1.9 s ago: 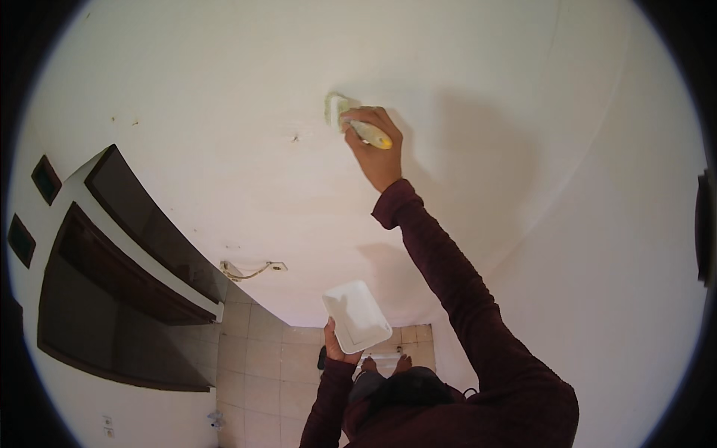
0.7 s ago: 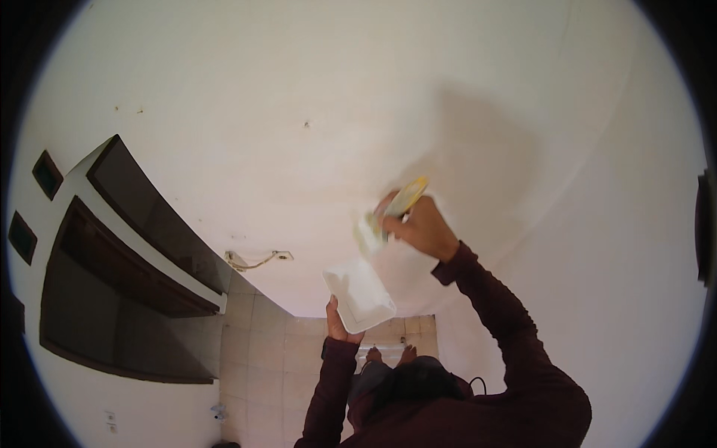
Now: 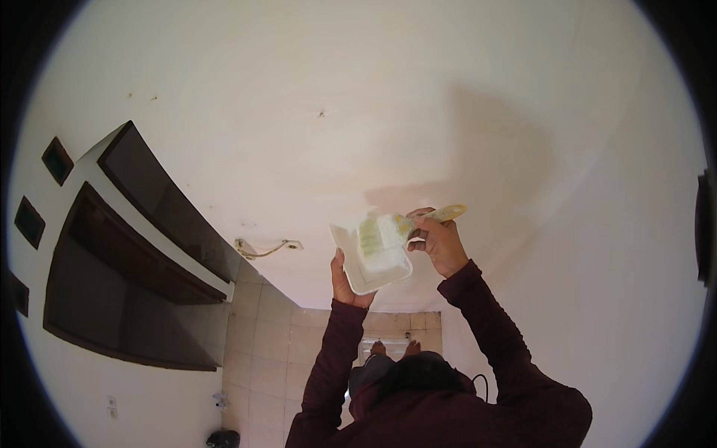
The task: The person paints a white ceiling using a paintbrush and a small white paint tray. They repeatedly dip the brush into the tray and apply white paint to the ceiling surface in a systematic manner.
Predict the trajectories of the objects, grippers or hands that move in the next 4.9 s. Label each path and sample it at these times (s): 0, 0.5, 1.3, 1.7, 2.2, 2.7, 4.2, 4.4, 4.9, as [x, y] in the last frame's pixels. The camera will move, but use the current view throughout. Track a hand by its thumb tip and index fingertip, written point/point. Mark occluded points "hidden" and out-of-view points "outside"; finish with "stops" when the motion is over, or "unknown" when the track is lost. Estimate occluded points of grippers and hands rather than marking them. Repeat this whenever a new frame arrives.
paintbrush with yellow handle: [409, 224] [424, 126] [374, 132] [420, 127] [385, 108] [340, 101] [375, 92] [390, 91] [289, 82]
small white paint tray: [371, 256] [351, 255] [344, 277] [345, 280] [341, 284] [343, 285] [337, 295] stops
left hand: [336, 247]/[360, 231] [320, 255]/[338, 237] [314, 277]/[331, 260] [316, 282]/[333, 266] [312, 285]/[328, 268] [315, 288]/[333, 272] [310, 298]/[324, 280] stops
right hand: [419, 220]/[412, 215] [421, 132]/[422, 123] [368, 141]/[367, 129] [408, 129]/[409, 117] [378, 112]/[379, 99] [332, 113]/[327, 101] [365, 98]/[366, 86] [379, 95]/[378, 83] [279, 100]/[274, 83]

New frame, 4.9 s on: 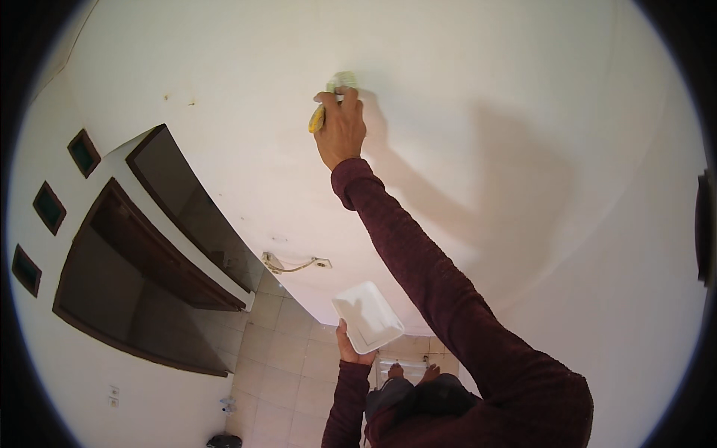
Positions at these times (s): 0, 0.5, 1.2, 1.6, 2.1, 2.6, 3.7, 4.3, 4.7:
paintbrush with yellow handle: [332, 101] [430, 101] [432, 112] [536, 160] [430, 283] [446, 280] [503, 118] [417, 108] [473, 111]
small white paint tray: [367, 317] [370, 318] [371, 318] [381, 316] [419, 317] [433, 313] [396, 294] [389, 301] [389, 303]
left hand: [340, 320]/[355, 302] [343, 320]/[359, 303] [343, 318]/[359, 302] [354, 314]/[370, 299] [392, 303]/[410, 288] [405, 301]/[424, 288] [367, 292]/[387, 276] [360, 300]/[379, 284] [360, 303]/[379, 287]
right hand: [321, 118]/[317, 101] [419, 105]/[422, 91] [423, 116]/[425, 106] [527, 158]/[530, 152] [426, 294]/[431, 288] [442, 291]/[445, 286] [499, 119]/[504, 110] [406, 111]/[411, 95] [466, 114]/[467, 100]

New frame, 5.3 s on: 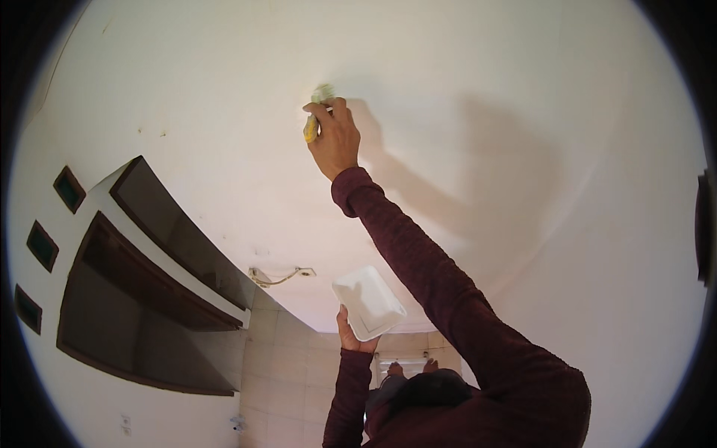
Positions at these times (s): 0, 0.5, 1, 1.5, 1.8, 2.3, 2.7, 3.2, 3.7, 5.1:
paintbrush with yellow handle: [317, 112] [455, 117] [384, 117] [485, 115] [416, 103] [477, 106] [488, 106] [466, 106] [476, 116] [402, 155]
small white paint tray: [369, 302] [373, 303] [372, 305] [375, 304] [376, 306] [377, 304] [381, 304] [382, 306] stops
left hand: [340, 304]/[356, 287] [344, 305]/[361, 288] [343, 305]/[361, 287] [347, 304]/[364, 288] [348, 305]/[365, 288] [350, 303]/[367, 288] [353, 304]/[370, 288] [355, 302]/[372, 287] stops
right hand: [316, 126]/[310, 109] [443, 119]/[444, 107] [375, 122]/[377, 111] [475, 114]/[478, 102] [407, 120]/[405, 100] [471, 105]/[473, 99] [478, 113]/[480, 97] [460, 105]/[463, 97] [465, 120]/[469, 107] [394, 160]/[395, 150]

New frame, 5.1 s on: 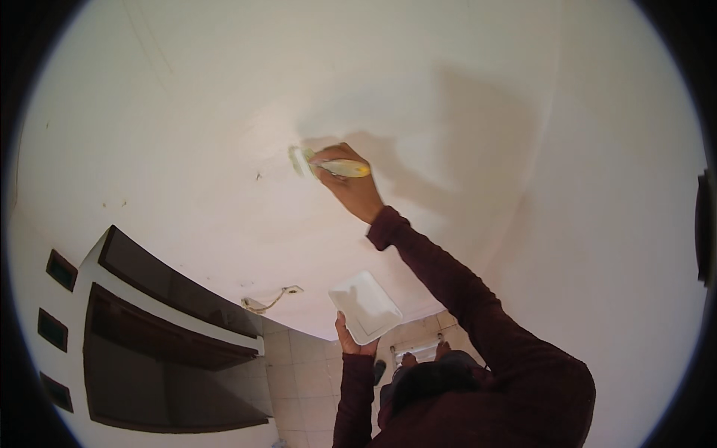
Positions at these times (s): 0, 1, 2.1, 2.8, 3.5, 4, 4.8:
paintbrush with yellow handle: [327, 165] [487, 297] [413, 313] [403, 316] stops
small white paint tray: [365, 307] [418, 329] [417, 333] [406, 336] stops
left hand: [337, 311]/[352, 292] [390, 334]/[405, 316] [385, 339]/[403, 319] [375, 343]/[394, 325] [376, 343]/[394, 325] [377, 342]/[398, 324] [375, 341]/[400, 323]
right hand: [320, 173]/[319, 162] [510, 297]/[496, 293] [465, 297]/[456, 302] [596, 438]/[588, 428] [596, 437]/[593, 434] [599, 436]/[597, 439] [446, 318]/[440, 304]

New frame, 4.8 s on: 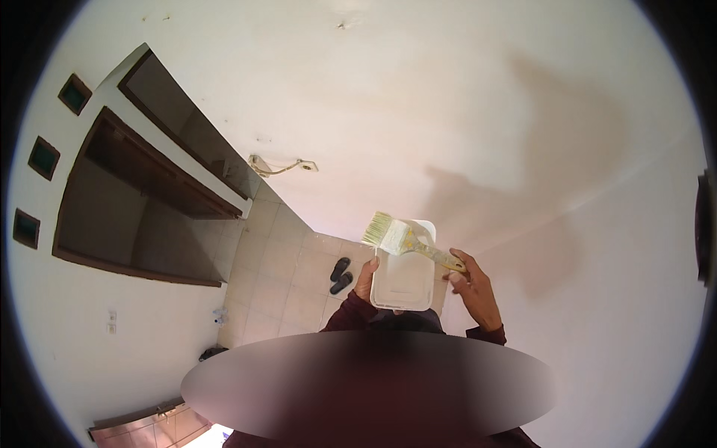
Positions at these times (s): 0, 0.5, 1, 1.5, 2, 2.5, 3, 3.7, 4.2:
paintbrush with yellow handle: [414, 244] [412, 248] [428, 181] [360, 126] [411, 131] [314, 116] [394, 129] [301, 109] [399, 103]
small white paint tray: [403, 267] [403, 267] [379, 262] [348, 266] [342, 268] [337, 272] stops
left hand: [371, 256]/[402, 251] [373, 256]/[402, 253] [349, 257]/[373, 247] [319, 269]/[339, 255] [315, 270]/[335, 256] [306, 276]/[328, 259] [307, 271]/[333, 253] [303, 273]/[329, 254] [306, 275]/[328, 258]
right hand: [453, 274]/[454, 256] [446, 265]/[442, 263] [440, 205]/[424, 204] [364, 127]/[357, 143] [407, 132]/[398, 140] [305, 116]/[302, 126] [393, 131]/[388, 145] [297, 109]/[295, 122] [392, 98]/[385, 112]

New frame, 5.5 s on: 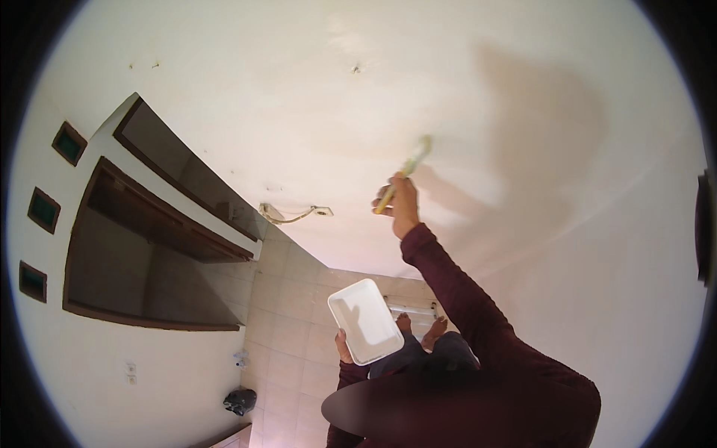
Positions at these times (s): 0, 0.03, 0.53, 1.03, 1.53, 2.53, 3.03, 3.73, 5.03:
paintbrush with yellow handle: [404, 172] [395, 172] [378, 173] [413, 184] [370, 178] [537, 288] [567, 303] [551, 221] [563, 241]
small white paint tray: [365, 321] [365, 321] [362, 322] [363, 323] [363, 321] [410, 308] [458, 296] [517, 249] [512, 240]
left hand: [337, 330]/[353, 308] [336, 330]/[352, 308] [335, 332]/[356, 304] [334, 331]/[352, 308] [337, 330]/[357, 298] [382, 308]/[403, 292] [431, 293]/[449, 280] [496, 237]/[511, 227] [490, 224]/[506, 212]
right hand: [394, 173]/[388, 182] [386, 173]/[381, 181] [380, 176]/[375, 189] [408, 183]/[398, 190] [370, 179]/[368, 193] [522, 316]/[534, 287] [587, 301]/[570, 295] [545, 227]/[553, 232] [576, 242]/[566, 236]

